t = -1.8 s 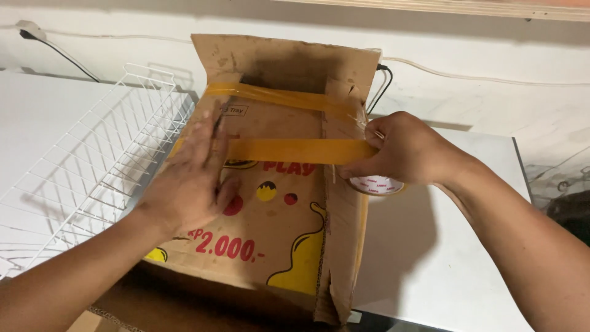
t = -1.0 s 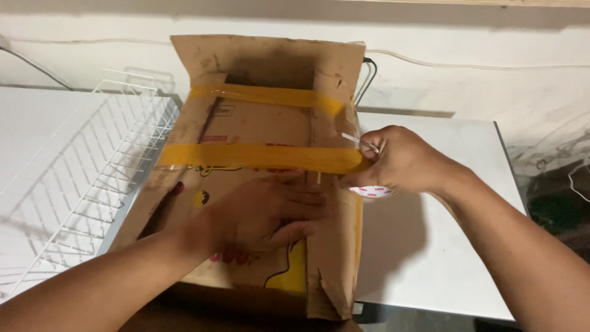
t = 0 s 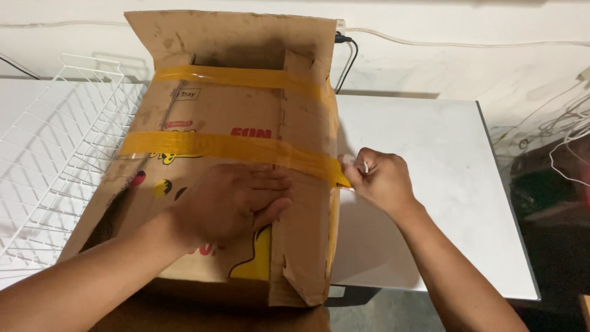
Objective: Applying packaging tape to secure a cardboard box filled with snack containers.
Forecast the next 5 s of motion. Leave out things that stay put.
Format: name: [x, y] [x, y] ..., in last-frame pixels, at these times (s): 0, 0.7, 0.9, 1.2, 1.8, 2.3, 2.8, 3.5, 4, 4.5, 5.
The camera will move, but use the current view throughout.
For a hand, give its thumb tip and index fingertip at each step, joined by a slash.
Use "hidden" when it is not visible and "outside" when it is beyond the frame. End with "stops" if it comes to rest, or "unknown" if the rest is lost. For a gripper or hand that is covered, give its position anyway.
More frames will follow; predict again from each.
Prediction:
printed cardboard box: [219, 166] [227, 172] [223, 168] [216, 164] [216, 164] [216, 164] [216, 164] [216, 164] [216, 164] [222, 154] [226, 162]
roll of yellow-brown packing tape: [352, 181] hidden hidden hidden hidden [373, 190] [371, 187] [371, 184] [394, 140] [363, 51] [314, 84]
yellow-handled utility knife: [366, 167] [341, 174] [344, 170] [350, 163] [368, 162] [396, 161] [392, 192] [359, 188] [390, 202] [356, 187] [358, 169]
left hand: [288, 206]/[287, 195] [212, 163]/[169, 124] [210, 147]/[163, 118] [328, 167]/[313, 127] [332, 176]/[334, 148] [358, 189]/[351, 171] [356, 182]/[357, 176] [353, 181]/[356, 178] [377, 142]/[377, 138] [338, 72]/[333, 60] [282, 108]/[286, 101]
right hand: [344, 163]/[369, 178] [332, 170]/[356, 184] [335, 171]/[357, 184] [338, 164]/[359, 179] [355, 158]/[361, 176] [391, 161]/[391, 169] [392, 196]/[389, 199] [358, 198]/[358, 183] [384, 204]/[370, 204] [354, 193]/[344, 197] [358, 176]/[349, 184]

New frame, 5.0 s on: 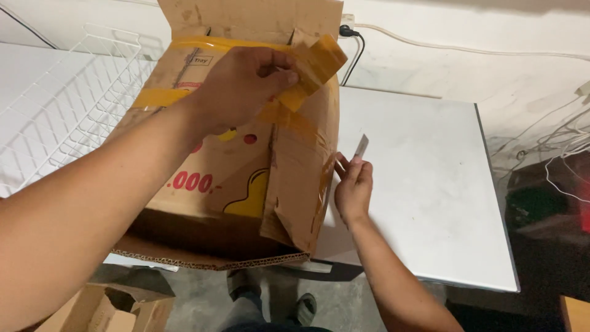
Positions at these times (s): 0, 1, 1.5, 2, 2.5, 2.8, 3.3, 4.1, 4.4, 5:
roll of yellow-brown packing tape: [323, 60] [162, 91] [63, 110] [76, 147] [127, 156] [122, 160] [29, 161] [107, 171] [124, 178] [180, 189]
yellow-handled utility knife: [359, 154] [205, 30] [18, 51] [8, 105] [3, 98] outside [1, 115] [90, 132] [98, 148] [159, 167]
left hand: [292, 79]/[296, 75] [112, 127]/[148, 98] [58, 126]/[83, 135] [95, 167]/[100, 171] [128, 179]/[129, 186] [137, 191]/[137, 199] [131, 192]/[107, 178] [90, 236]/[92, 171] [38, 164]/[103, 173] [141, 197]/[128, 193]
right hand: [358, 160]/[348, 167] [200, 84]/[190, 64] [27, 120]/[27, 83] [10, 165]/[26, 126] [16, 161]/[32, 125] [12, 169]/[24, 136] [17, 163]/[28, 132] [98, 192]/[110, 146] [115, 201]/[126, 156] [163, 214]/[156, 154]

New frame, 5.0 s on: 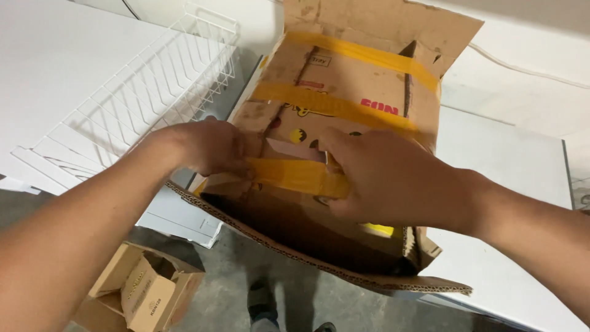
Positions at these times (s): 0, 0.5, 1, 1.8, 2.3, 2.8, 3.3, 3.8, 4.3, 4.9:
printed cardboard box: [327, 138] [322, 128] [325, 126] [337, 128] [332, 127] [337, 127] [342, 133] [350, 124] [335, 120] [329, 122]
roll of yellow-brown packing tape: [339, 182] [393, 173] [465, 190] [481, 206] [466, 226] [451, 227] [445, 232] [441, 231] [435, 228] [442, 231]
yellow-handled utility knife: [321, 158] [385, 146] [462, 160] [478, 166] [467, 198] [454, 206] [459, 216] [459, 212] stops
left hand: [252, 176]/[232, 169] [245, 169]/[240, 146] [254, 174]/[246, 161] [412, 258]/[430, 248] [357, 233]/[363, 232] [377, 253]/[360, 238] [382, 257]/[363, 241] [385, 212]/[430, 173] [324, 157]/[347, 111] [438, 194]/[436, 184]
right hand: [325, 203]/[313, 144] [379, 200]/[393, 159] [446, 223]/[473, 181] [453, 236]/[481, 205] [437, 252]/[462, 225] [422, 251]/[456, 222] [425, 226]/[456, 231] [420, 219]/[453, 224] [416, 216]/[451, 224] [439, 211]/[451, 222]

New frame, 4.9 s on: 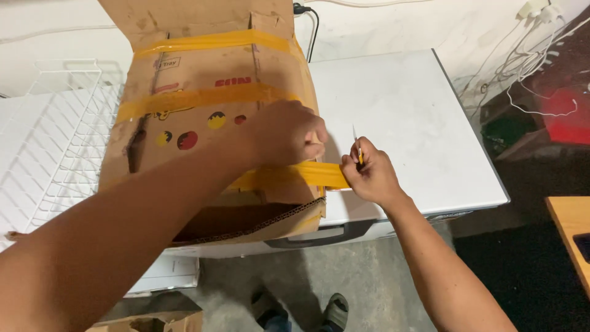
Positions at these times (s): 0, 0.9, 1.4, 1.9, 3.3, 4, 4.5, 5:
printed cardboard box: [205, 124] [205, 124] [205, 124] [205, 124] [205, 124] [200, 141] [182, 144] [183, 145]
roll of yellow-brown packing tape: [354, 175] [364, 185] [371, 178] [368, 179] [115, 118] [128, 95] [122, 100] [140, 92]
yellow-handled utility knife: [359, 151] [390, 179] [358, 196] [348, 184] hidden [284, 144] [199, 142] [244, 114]
left hand: [320, 147]/[318, 139] [340, 182]/[343, 173] [352, 184]/[353, 173] [348, 181]/[354, 172] [141, 182]/[118, 172] [144, 136]/[125, 126] [136, 136]/[122, 125] [159, 132]/[156, 124]
right hand: [345, 159]/[357, 164] [398, 181]/[387, 188] [362, 203]/[360, 207] [347, 194]/[350, 198] [296, 232]/[328, 235] [284, 155]/[294, 160] [201, 150]/[210, 127] [228, 104]/[238, 96]

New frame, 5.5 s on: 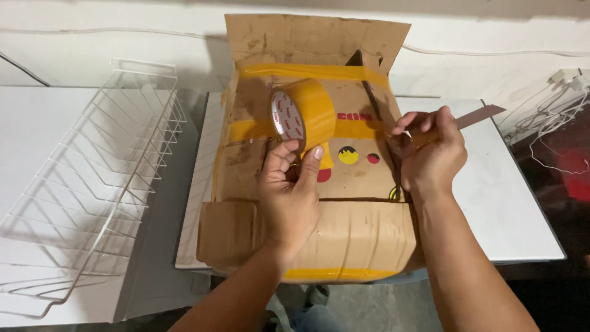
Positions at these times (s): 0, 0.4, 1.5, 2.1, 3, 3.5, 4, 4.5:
printed cardboard box: [313, 155] [314, 155] [321, 157] [319, 161] [319, 170] stops
roll of yellow-brown packing tape: [302, 113] [338, 68] outside [282, 16] [373, 30] [400, 36] [398, 43] [397, 57]
yellow-handled utility knife: [450, 127] [435, 107] [347, 32] [370, 27] [407, 19] [416, 26] [424, 33] [425, 20]
left hand: [316, 153]/[304, 145] [345, 118]/[331, 113] [300, 14]/[290, 9] [283, 34]/[279, 28] [358, 13]/[362, 12] [378, 23]/[375, 29] [375, 38]/[382, 38] [372, 51]/[370, 51]
right hand: [452, 111]/[433, 125] [418, 91]/[404, 126] [344, 36]/[349, 47] [356, 60]/[354, 66] [394, 44]/[389, 6] [400, 36]/[415, 28] [395, 44]/[408, 43] [404, 26]/[402, 42]

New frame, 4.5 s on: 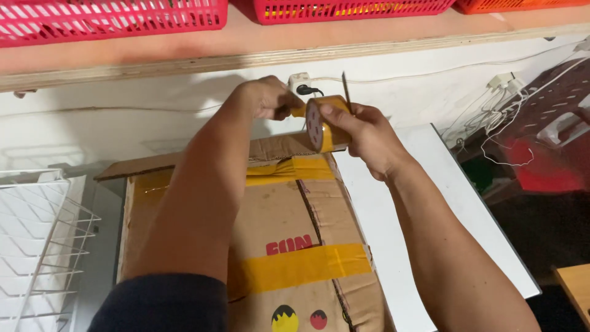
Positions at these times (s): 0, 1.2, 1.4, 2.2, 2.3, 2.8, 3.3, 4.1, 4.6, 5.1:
printed cardboard box: [258, 267] [257, 260] [258, 257] [254, 269] [253, 271] [253, 270] [252, 259] [248, 286] [256, 279] outside
roll of yellow-brown packing tape: [327, 124] [314, 114] [317, 109] [324, 151] [324, 161] [349, 188] [363, 231] [364, 278] [384, 319] outside
yellow-handled utility knife: [348, 100] [321, 78] [326, 73] [340, 116] [341, 125] [368, 158] [384, 191] [387, 232] [418, 282] [447, 305]
left hand: [301, 104]/[298, 104] [302, 128]/[294, 129] [301, 130]/[290, 129] [307, 144]/[307, 140] [309, 145]/[308, 141] [312, 160]/[341, 147] [314, 187]/[335, 153] [316, 227]/[333, 170] [309, 215]/[339, 183] outside
right hand: [322, 115]/[327, 121] [305, 77]/[312, 108] [308, 75]/[317, 109] [323, 114]/[328, 148] [326, 126]/[331, 159] [344, 162]/[355, 186] [360, 195]/[361, 211] [367, 237]/[366, 260] [396, 288]/[377, 284] [427, 315]/[406, 315]

